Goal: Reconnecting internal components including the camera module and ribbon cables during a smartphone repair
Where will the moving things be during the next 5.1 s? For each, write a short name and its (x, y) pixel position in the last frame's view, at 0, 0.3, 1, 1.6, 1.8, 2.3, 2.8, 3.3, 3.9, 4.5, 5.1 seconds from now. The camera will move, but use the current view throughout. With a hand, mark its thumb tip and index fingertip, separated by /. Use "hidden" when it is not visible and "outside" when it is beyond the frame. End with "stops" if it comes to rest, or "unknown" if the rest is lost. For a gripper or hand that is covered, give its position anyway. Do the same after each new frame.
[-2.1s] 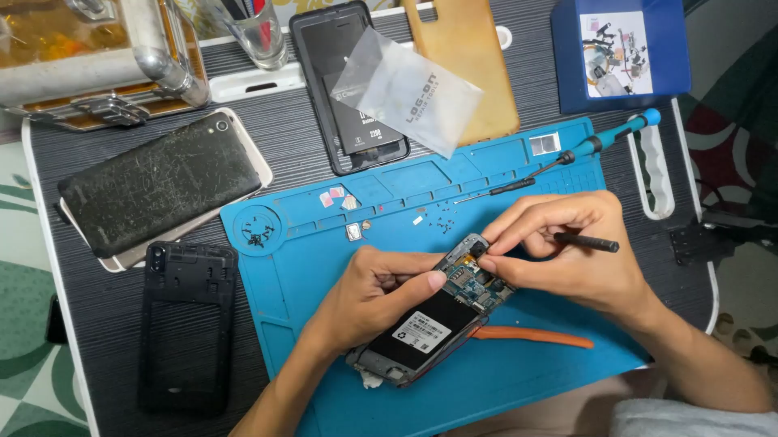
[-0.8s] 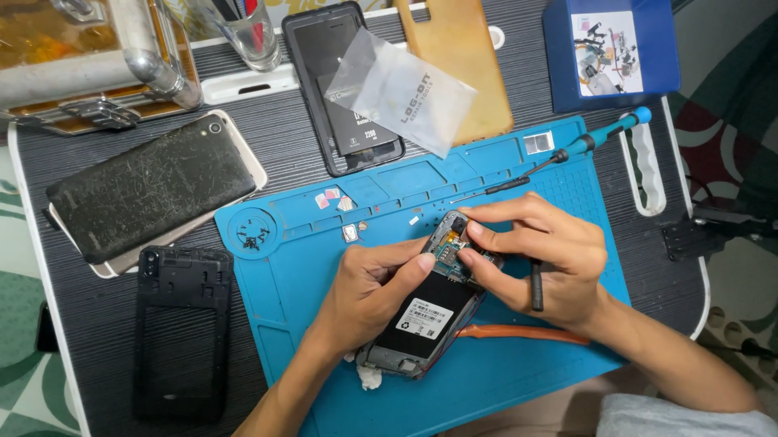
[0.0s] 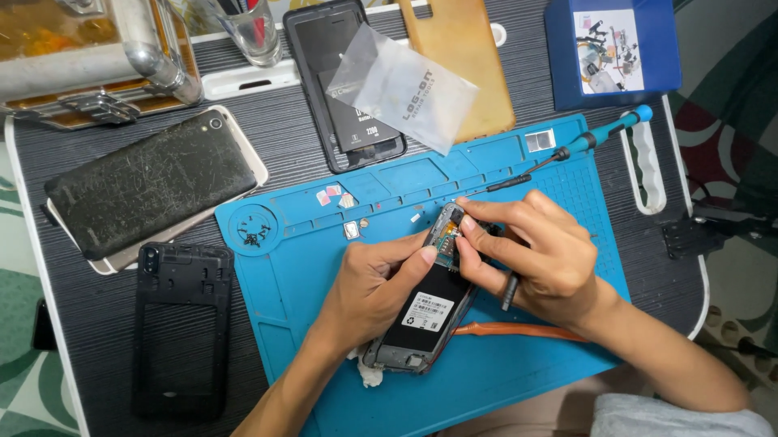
black stick-shaped pry tool: (512, 288) (519, 292) (503, 297) (517, 286) (552, 255) (529, 222) (529, 235) (523, 261) (539, 231) (533, 238) (531, 229)
right hand: (458, 239)/(462, 227) (461, 243)/(467, 231) (465, 240)/(462, 226) (470, 239)/(461, 223) (483, 222)/(479, 202) (464, 226)/(462, 208) (464, 225)/(467, 179) (463, 231)/(460, 220) (481, 212)/(474, 202) (466, 223)/(476, 211) (477, 221)/(471, 198)

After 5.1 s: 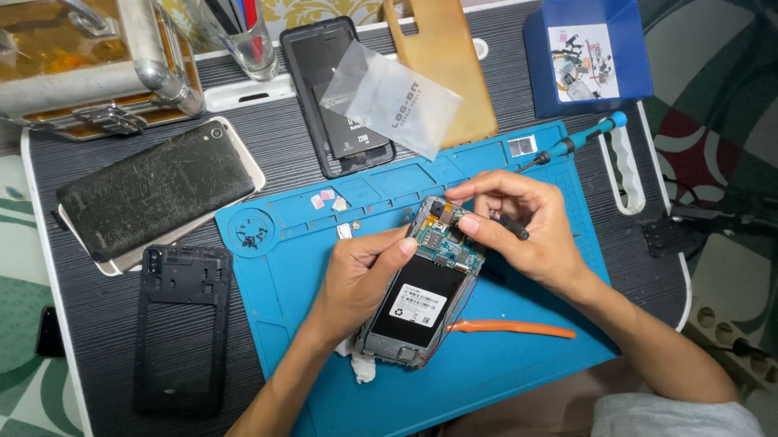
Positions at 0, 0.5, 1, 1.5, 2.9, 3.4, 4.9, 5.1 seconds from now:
opened smartphone with exposed circuit board: (424, 282) (424, 280) (421, 278) (419, 277) (419, 277) (419, 276) (366, 244) (374, 243)
black stick-shaped pry tool: (511, 226) (511, 242) (511, 202) (502, 208) (504, 202) (524, 189) (497, 167) (492, 170)
left hand: (410, 245)/(428, 229) (406, 241)/(432, 232) (399, 235)/(419, 236) (398, 237)/(418, 240) (391, 242)/(401, 245) (394, 241)/(404, 246) (321, 208)/(336, 208) (334, 210)/(348, 208)
right hand: (459, 219)/(454, 198) (439, 246)/(437, 205) (457, 219)/(436, 175) (447, 243)/(436, 213) (474, 219)/(439, 212) (482, 201)/(455, 194) (494, 171)/(487, 153) (491, 178)/(485, 162)

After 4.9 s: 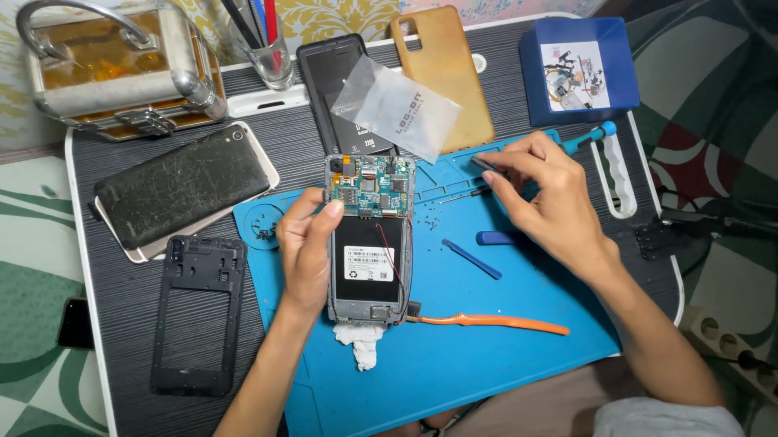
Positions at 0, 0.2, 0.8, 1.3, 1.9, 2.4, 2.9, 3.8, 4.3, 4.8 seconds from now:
opened smartphone with exposed circuit board: (370, 239) (377, 239) (383, 243) (385, 243) (385, 244) (385, 244) (385, 244) (386, 245) (387, 242) (378, 244)
black stick-shaped pry tool: (491, 169) (487, 172) (478, 191) (478, 192) (478, 191) (478, 192) (479, 191) (479, 204) (479, 212) hidden
left hand: (329, 205)/(342, 205) (341, 207)/(354, 206) (350, 212)/(360, 211) (352, 213)/(362, 212) (353, 212)/(363, 210) (353, 215)/(363, 212) (354, 214)/(366, 211) (349, 214)/(361, 212) (336, 205)/(361, 211) (342, 198)/(345, 236)
right hand: (488, 173)/(482, 156) (486, 180)/(480, 165) (479, 193)/(474, 185) (479, 193)/(473, 185) (478, 193)/(474, 185) (478, 193)/(473, 186) (479, 193)/(473, 186) (474, 205)/(471, 201) (465, 217)/(468, 210) (388, 228)/(378, 195)

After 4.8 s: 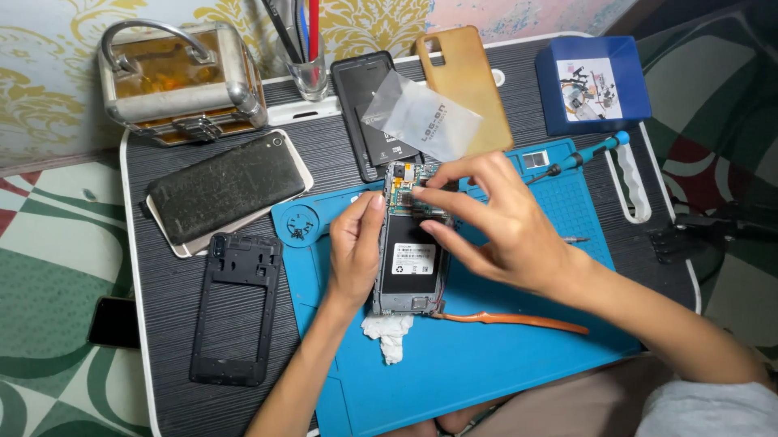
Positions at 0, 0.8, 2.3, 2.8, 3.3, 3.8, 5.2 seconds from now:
left hand: (378, 198)/(379, 233) (388, 201)/(386, 237) (388, 202)/(406, 222) (389, 202)/(401, 229) (389, 201)/(385, 235) (388, 201)/(394, 233) (392, 204)/(398, 236)
right hand: (426, 223)/(418, 193) (408, 205)/(410, 202) (415, 203)/(409, 166) (415, 220)/(414, 162) (410, 219)/(421, 158) (409, 217)/(422, 157) (424, 178)/(428, 166)

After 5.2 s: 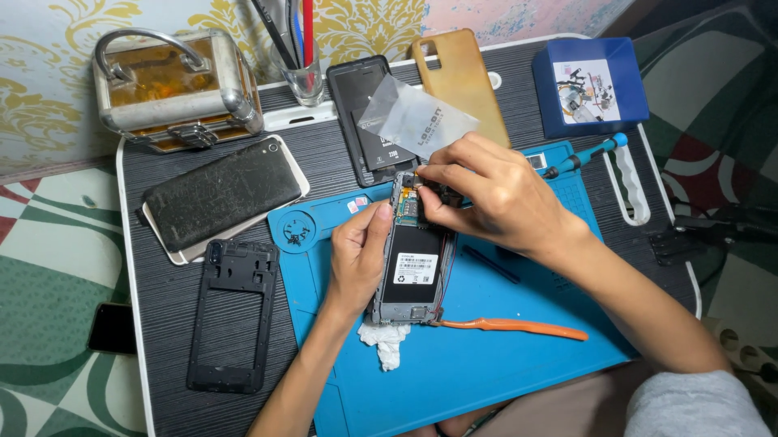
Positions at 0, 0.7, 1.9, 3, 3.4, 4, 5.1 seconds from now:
left hand: (387, 209)/(393, 241) (390, 210)/(380, 247) (390, 209)/(381, 248) (391, 212)/(398, 241) (392, 211)/(398, 243) (393, 212)/(393, 245) (390, 214)/(410, 225)
right hand: (419, 184)/(422, 171) (430, 165)/(431, 166) (448, 182)/(427, 175) (429, 187)/(407, 180) (424, 194)/(411, 185) (428, 184)/(421, 180) (445, 177)/(438, 163)

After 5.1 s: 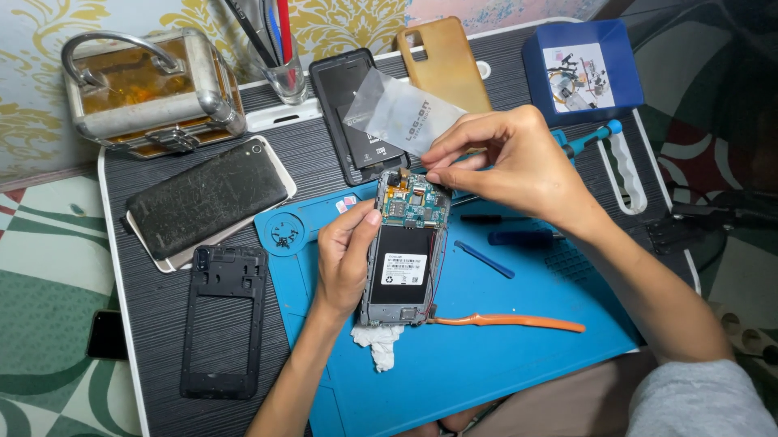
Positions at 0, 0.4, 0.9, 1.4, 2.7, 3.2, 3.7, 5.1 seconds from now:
opened smartphone with exposed circuit board: (406, 248) (341, 219) (277, 206) (310, 214) (305, 225) (323, 220) (340, 225) (311, 232)
small silver metal shield plate: hidden hidden (367, 240) (367, 240) (367, 240) (367, 240) hidden (402, 205)
left hand: (376, 214)/(398, 224) (289, 194)/(310, 221) (231, 171)/(264, 164) (269, 179)/(300, 201) (271, 185)/(305, 195) (277, 188)/(300, 210) (302, 193)/(318, 223) (275, 186)/(315, 182)
right hand: (430, 174)/(423, 160) (457, 132)/(454, 115) (504, 213)/(495, 205) (375, 246)/(371, 231) (407, 225)/(400, 223) (388, 226)/(377, 218) (392, 237)/(390, 234) (411, 206)/(407, 197)

